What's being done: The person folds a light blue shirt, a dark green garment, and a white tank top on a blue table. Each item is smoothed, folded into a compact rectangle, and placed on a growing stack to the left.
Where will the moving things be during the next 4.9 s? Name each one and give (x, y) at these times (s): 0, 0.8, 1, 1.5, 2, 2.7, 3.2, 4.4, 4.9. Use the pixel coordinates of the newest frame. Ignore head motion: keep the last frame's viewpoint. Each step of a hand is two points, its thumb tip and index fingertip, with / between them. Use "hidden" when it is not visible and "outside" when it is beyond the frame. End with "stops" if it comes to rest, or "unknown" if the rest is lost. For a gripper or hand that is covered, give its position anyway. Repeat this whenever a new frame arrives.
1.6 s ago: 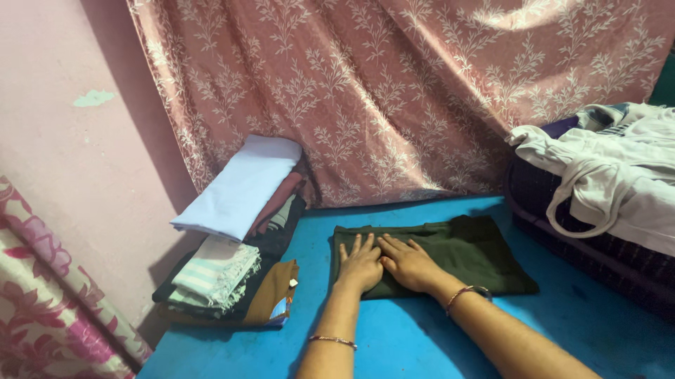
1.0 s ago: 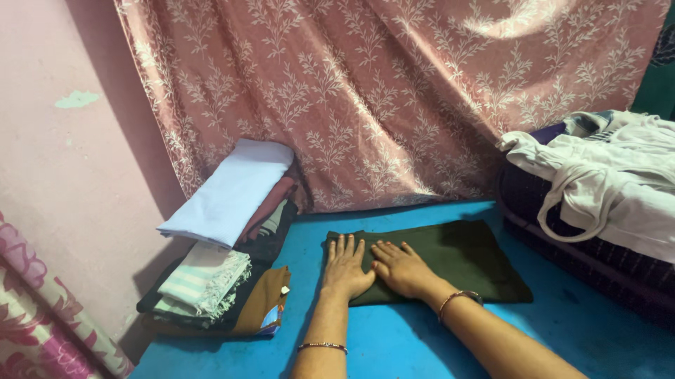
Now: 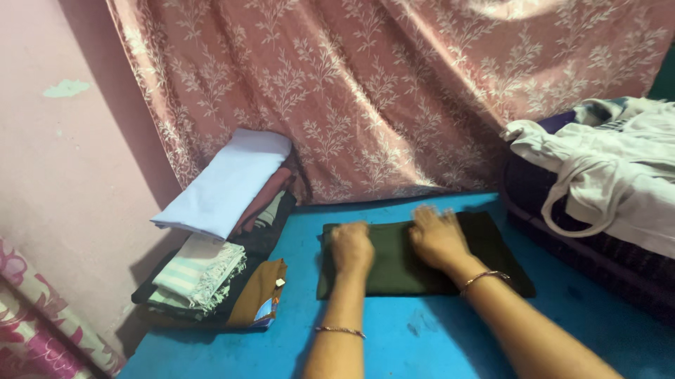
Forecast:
dark green garment: (417, 260) (431, 255) (423, 257) (421, 257) (392, 252) (401, 255) (409, 246) (414, 260) (413, 261)
left hand: (364, 232)/(364, 229) (373, 258)/(357, 237) (374, 258)/(356, 237) (377, 258)/(359, 236) (375, 257)/(358, 236) (367, 243)/(364, 229) (387, 259)/(383, 254) (404, 278)/(403, 268) (421, 306)/(426, 300)
right hand: (411, 233)/(414, 213) (384, 257)/(386, 240) (430, 243)/(435, 226) (475, 253)/(504, 257) (392, 265)/(389, 255) (411, 263)/(426, 246) (410, 268)/(393, 254) (460, 255)/(455, 244) (467, 265)/(468, 260)

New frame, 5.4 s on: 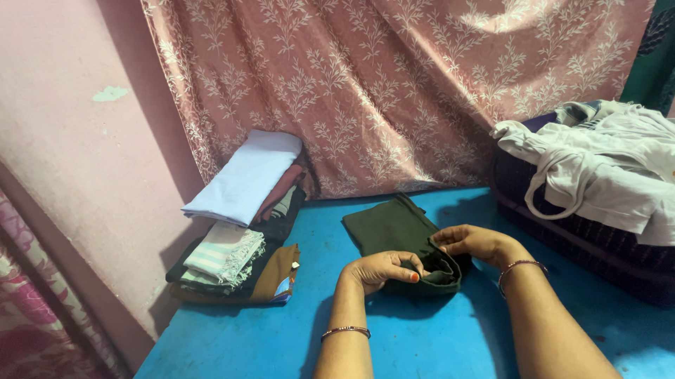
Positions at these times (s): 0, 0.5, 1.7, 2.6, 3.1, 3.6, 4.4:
dark green garment: (408, 242) (409, 244) (394, 232) (418, 240) (418, 238) (414, 237) (421, 234)
left hand: (417, 278)/(420, 273) (385, 249)/(386, 243) (368, 243)/(362, 240) (388, 245)/(383, 238) (381, 234)/(372, 239) (371, 233)/(366, 242) (410, 236)/(405, 220)
right hand: (444, 252)/(431, 241) (450, 238)/(444, 234) (441, 266)/(424, 238) (448, 238)/(441, 230) (445, 222)/(447, 223) (441, 233)/(441, 210) (410, 236)/(404, 217)

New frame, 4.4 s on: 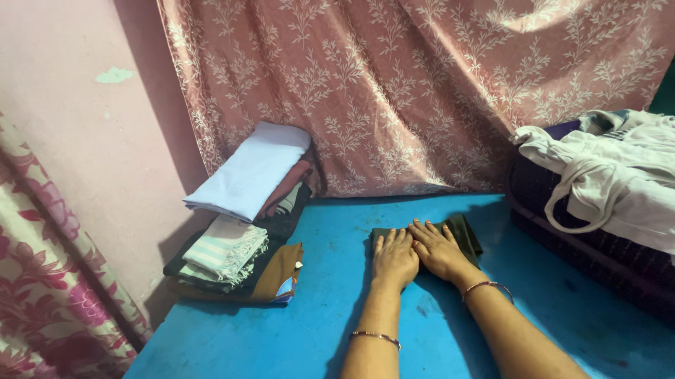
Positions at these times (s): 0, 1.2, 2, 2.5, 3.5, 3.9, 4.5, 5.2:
dark green garment: (426, 242) (427, 260) (417, 256) (417, 260) (402, 260) (398, 259) (392, 259) (410, 259)
left hand: (415, 244)/(411, 226) (393, 240)/(375, 229) (401, 236)/(398, 216) (400, 247)/(385, 228) (439, 240)/(437, 240) (449, 274)/(442, 244) (433, 235)/(426, 230) (419, 259)/(408, 235)
right hand: (414, 244)/(410, 223) (447, 239)/(447, 227) (404, 228)/(401, 215) (413, 242)/(424, 231) (460, 257)/(465, 253) (463, 258)/(457, 244) (438, 264)/(428, 247) (439, 256)/(435, 234)

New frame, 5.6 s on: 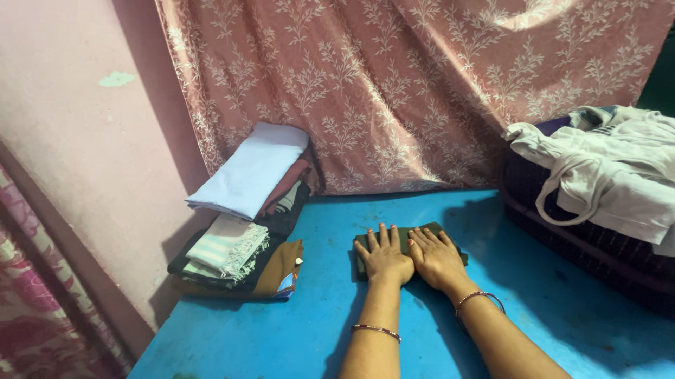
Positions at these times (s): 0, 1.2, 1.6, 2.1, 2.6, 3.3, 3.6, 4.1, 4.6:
dark green garment: (407, 251) (400, 253) (392, 246) (364, 223) (253, 158) (243, 163) stops
left hand: (407, 247)/(393, 223) (346, 238)/(330, 240) (402, 237)/(373, 232) (351, 220)/(329, 180) (241, 174)/(226, 138) (391, 263)/(376, 239) (398, 255)/(378, 236) (392, 254)/(375, 237) (394, 252)/(377, 236)
right hand: (412, 245)/(412, 233) (441, 243)/(443, 219) (442, 241)/(437, 230) (433, 227)/(433, 224) (436, 232)/(434, 231) (432, 233)/(429, 233) (436, 232)/(433, 232) (528, 151)/(533, 135) (567, 140)/(579, 137)

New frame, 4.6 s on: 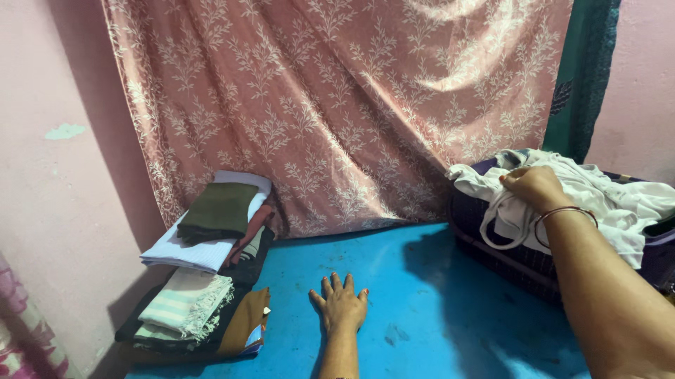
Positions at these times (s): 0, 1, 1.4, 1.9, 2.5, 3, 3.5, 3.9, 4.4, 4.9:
white tank top: (509, 195) (441, 232) (457, 237) (396, 242) (352, 278) (387, 258) (375, 259) (338, 265) (350, 251) (365, 289)
left hand: (364, 290)/(347, 275) (356, 283)/(327, 265) (361, 274)/(347, 266) (336, 277)/(330, 273) (372, 272)/(365, 267) (363, 289)/(337, 269) (347, 251)/(349, 238) (254, 198)/(259, 183) (268, 311)/(272, 283) (335, 306)/(328, 286)
right hand: (500, 179)/(509, 176) (350, 260)/(344, 258) (417, 233)/(418, 218) (369, 265)/(359, 262) (359, 278)/(356, 263) (425, 246)/(418, 228) (373, 283)/(377, 245) (424, 265)/(418, 255) (432, 214)/(422, 198) (402, 272)/(392, 253)

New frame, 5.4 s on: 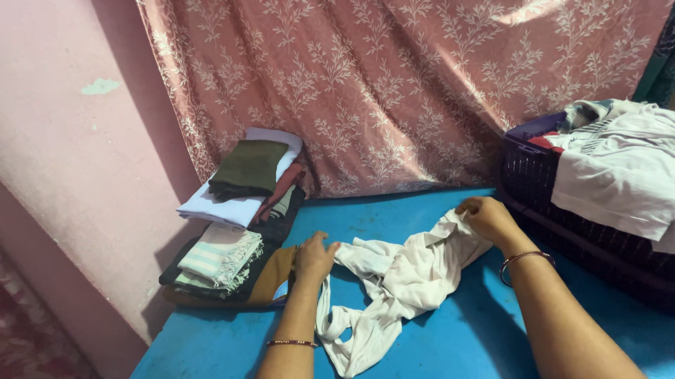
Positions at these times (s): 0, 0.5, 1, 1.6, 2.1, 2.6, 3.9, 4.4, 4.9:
white tank top: (409, 274) (395, 220) (434, 205) (466, 264) (471, 249) (459, 170) (418, 287) (420, 274) (455, 289)
left hand: (338, 243)/(325, 234) (308, 220)/(307, 211) (236, 212)/(232, 194) (362, 247)/(367, 246) (409, 272)/(398, 263) (282, 114)/(287, 108) (345, 248)/(348, 244) (339, 252)/(326, 244) (423, 255)/(423, 239)
right hand: (464, 217)/(455, 211) (557, 137)/(547, 133) (616, 128)/(606, 117) (584, 130)/(571, 121) (634, 118)/(620, 103) (609, 123)/(595, 115) (462, 249)/(462, 238) (464, 247)/(478, 220) (419, 263)/(407, 236)

